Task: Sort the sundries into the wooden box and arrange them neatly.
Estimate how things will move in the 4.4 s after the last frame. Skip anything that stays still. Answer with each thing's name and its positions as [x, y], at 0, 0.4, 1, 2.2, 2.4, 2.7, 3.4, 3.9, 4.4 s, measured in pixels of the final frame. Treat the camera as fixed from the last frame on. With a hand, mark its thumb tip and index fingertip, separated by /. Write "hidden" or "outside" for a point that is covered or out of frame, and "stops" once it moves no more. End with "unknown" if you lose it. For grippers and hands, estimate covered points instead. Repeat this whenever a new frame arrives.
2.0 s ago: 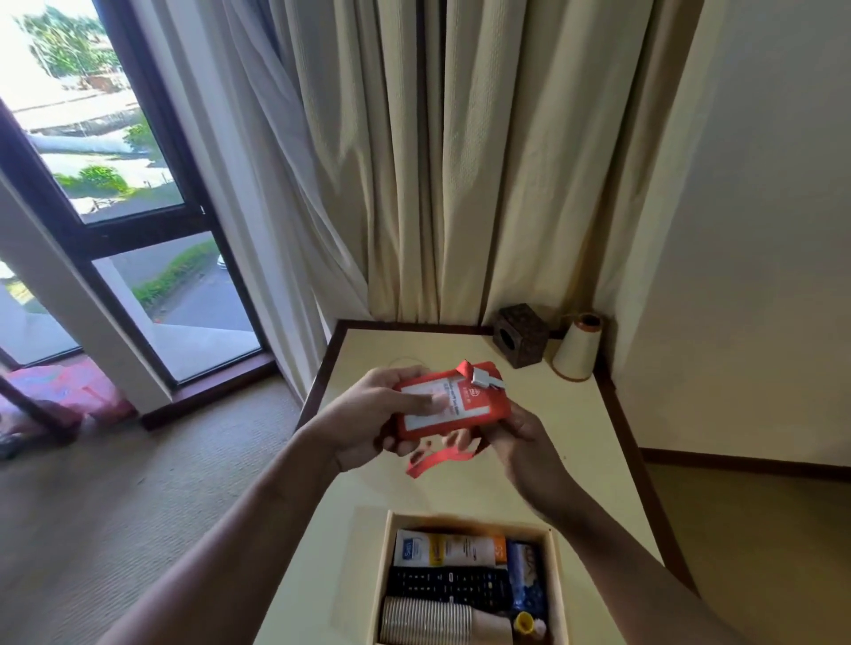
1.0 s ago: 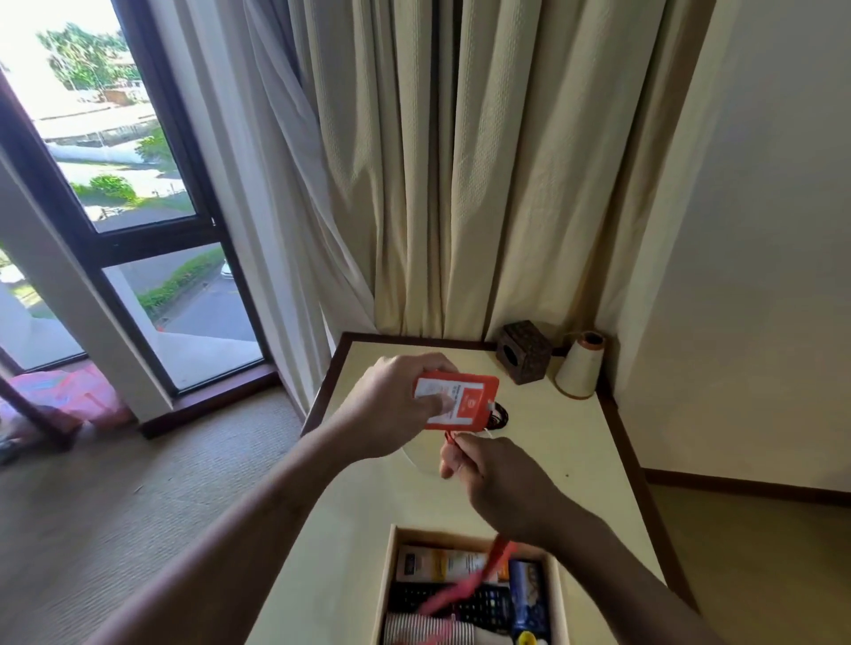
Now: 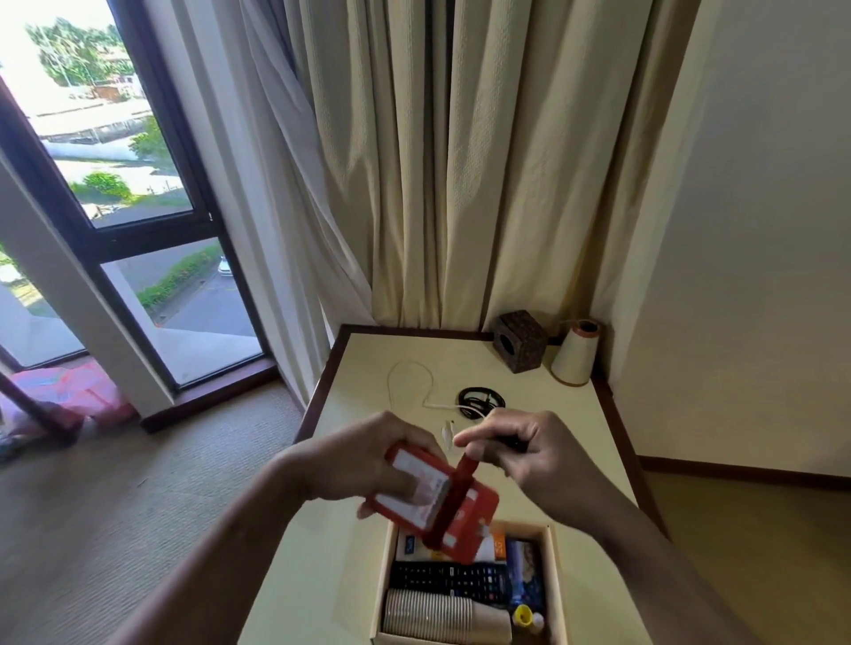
red badge holder with lanyard: [433, 500] [448, 406] [465, 473] [433, 559] stops
white charging cable: [428, 399] [428, 399] [428, 399] [426, 406] [426, 407] [421, 414] [471, 391] [467, 384] [466, 364]
left hand: [425, 482]/[437, 473] [439, 410]/[437, 393] [447, 496]/[461, 471] [410, 498]/[412, 520] [410, 500]/[411, 520] [410, 500]/[414, 514] [447, 334]/[468, 353] [451, 373]/[455, 393] [462, 334]/[493, 342]
right hand: [474, 445]/[458, 441] [479, 435]/[463, 437] [492, 457]/[476, 460] [479, 473]/[471, 467] [473, 462]/[473, 459] [470, 467]/[467, 476] [474, 397]/[466, 393] [489, 393]/[477, 380] [477, 392]/[461, 382]

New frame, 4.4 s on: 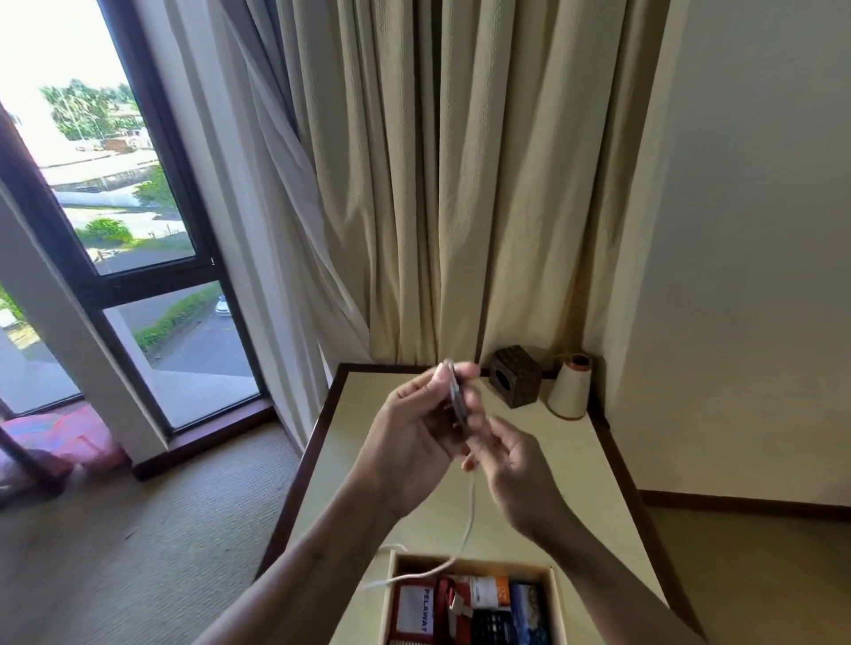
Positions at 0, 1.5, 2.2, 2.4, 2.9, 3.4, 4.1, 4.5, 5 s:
white charging cable: [459, 404] [470, 405] [446, 418] [453, 418] [442, 396] [437, 450] [470, 411] [473, 412] [473, 395]
left hand: [454, 376]/[483, 382] [465, 386]/[487, 404] [453, 391]/[462, 430] [456, 403]/[483, 433] [454, 415]/[443, 433] [438, 416]/[422, 432] [457, 376]/[467, 399] [465, 374]/[476, 407] [458, 361]/[472, 390]
right hand: [472, 430]/[455, 421] [486, 379]/[472, 388] [485, 397]/[478, 381] [486, 392]/[472, 370] [451, 475]/[431, 449] [457, 427]/[451, 416] [500, 393]/[488, 379] [519, 388]/[511, 375] [489, 427]/[480, 392]

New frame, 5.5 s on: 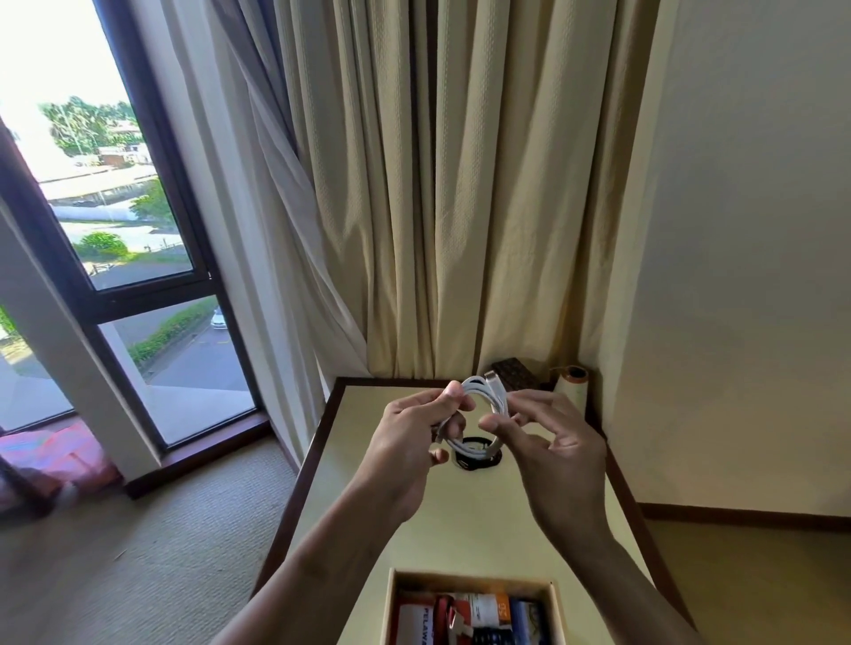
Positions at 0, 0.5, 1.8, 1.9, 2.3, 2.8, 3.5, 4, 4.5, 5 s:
white charging cable: [475, 416] [482, 420] [481, 476] [488, 516] [529, 616] [521, 630] [521, 629] stops
coiled black cable: [477, 455] [477, 455] [477, 455] [477, 455] [477, 455] [477, 455] [477, 455] [477, 455] [457, 434] [459, 450]
left hand: [456, 384]/[473, 411] [461, 390]/[483, 416] [468, 453]/[480, 465] [475, 494]/[480, 509] [449, 573]/[450, 568] [434, 583]/[426, 576] [432, 582]/[427, 577] [416, 568]/[416, 581] stops
right hand: [487, 419]/[500, 392] [511, 395]/[522, 374] [505, 464]/[486, 460] [499, 496]/[488, 503] [536, 592]/[545, 611] [543, 600]/[539, 619] [525, 616]/[528, 601] [493, 502]/[493, 491] [479, 483]/[477, 463] [488, 480]/[495, 487]

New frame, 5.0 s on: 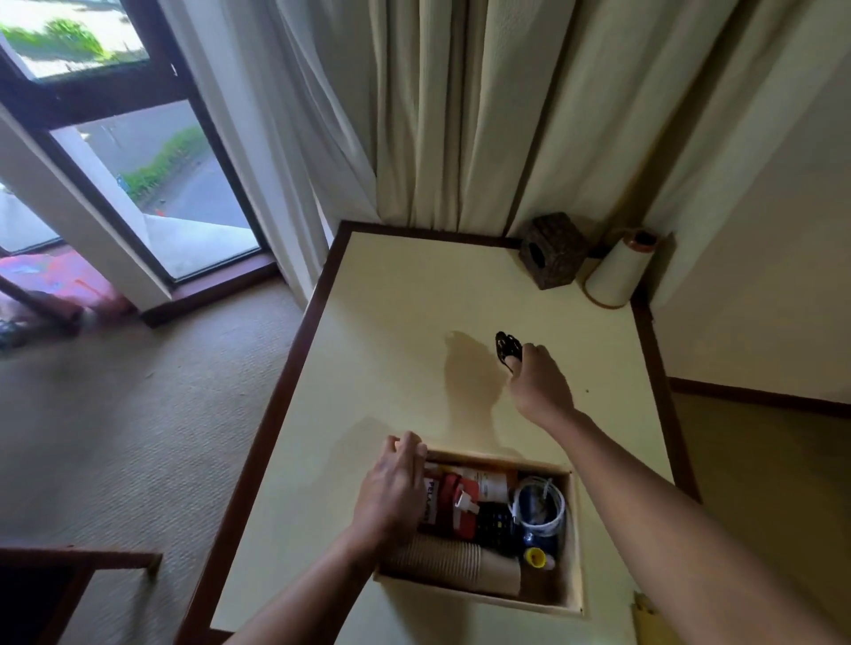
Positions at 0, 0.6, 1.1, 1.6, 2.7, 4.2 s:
coiled black cable: [509, 350] [535, 369] [561, 429] [560, 397] [585, 375] [613, 350]
left hand: [425, 445]/[424, 456] [477, 320]/[490, 326] [522, 357]/[525, 367] [516, 314]/[530, 340] [552, 315]/[564, 351] [566, 285]/[589, 339]
right hand: [516, 354]/[522, 362] [594, 361]/[560, 352] [586, 351]/[553, 353] [586, 337]/[570, 333] [618, 305]/[581, 304] [685, 265]/[657, 259]

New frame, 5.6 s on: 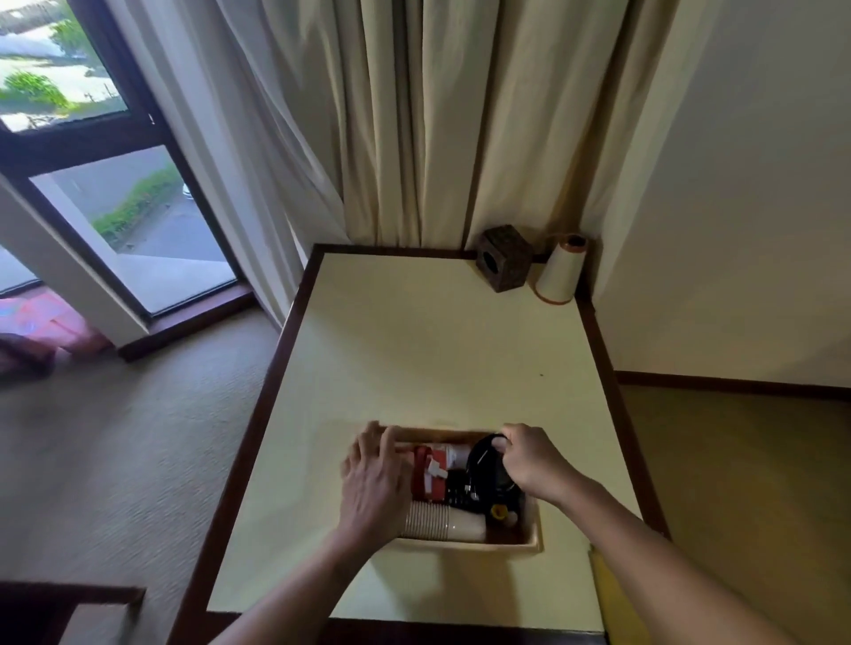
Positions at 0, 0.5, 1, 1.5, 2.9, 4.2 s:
coiled black cable: [491, 472] [486, 478] [482, 473] [398, 250] stops
wooden box: [451, 489] [451, 489] [451, 489] [453, 487] [363, 257] [367, 264]
dark brown tissue box: [504, 257] [504, 257] [504, 257] [504, 257] [504, 257] [480, 257]
left hand: [408, 456]/[402, 437] [405, 461]/[402, 440] [399, 465]/[397, 435] [364, 480]/[377, 460] [316, 243]/[328, 238] [423, 340]/[408, 317]
right hand: [504, 442]/[504, 456] [516, 467]/[504, 435] [483, 482]/[485, 447] [535, 489]/[518, 466] [418, 251]/[413, 247] [480, 258]/[494, 247]

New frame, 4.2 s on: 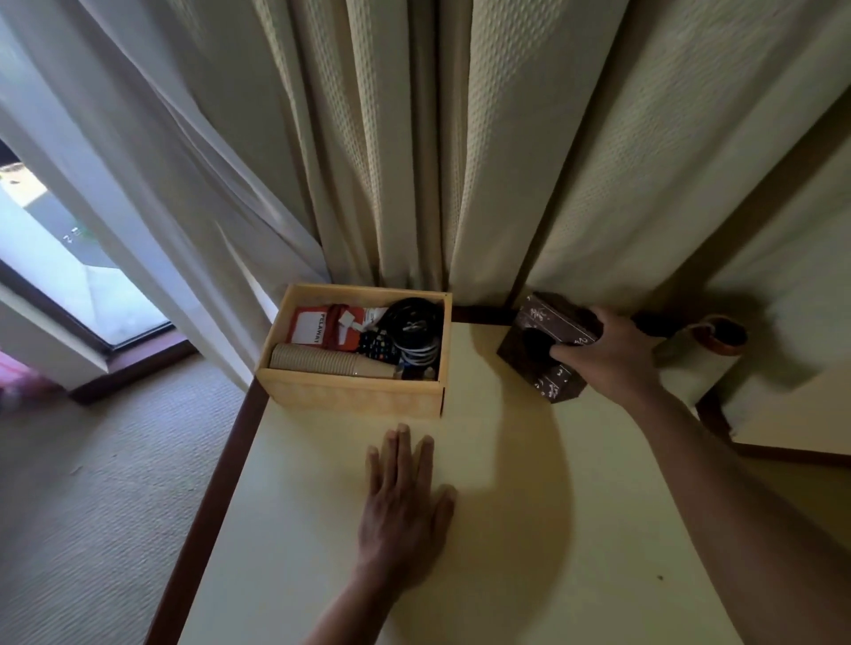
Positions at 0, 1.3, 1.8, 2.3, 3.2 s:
dark brown tissue box: [549, 346] [487, 342] stops
white jug with brown rim: [694, 360] [694, 360] [694, 360] [632, 344] [561, 317]
right hand: [551, 351]/[572, 326] [507, 340]/[528, 320] [648, 371]/[736, 376] [601, 351]/[659, 332] [533, 329]/[581, 307]

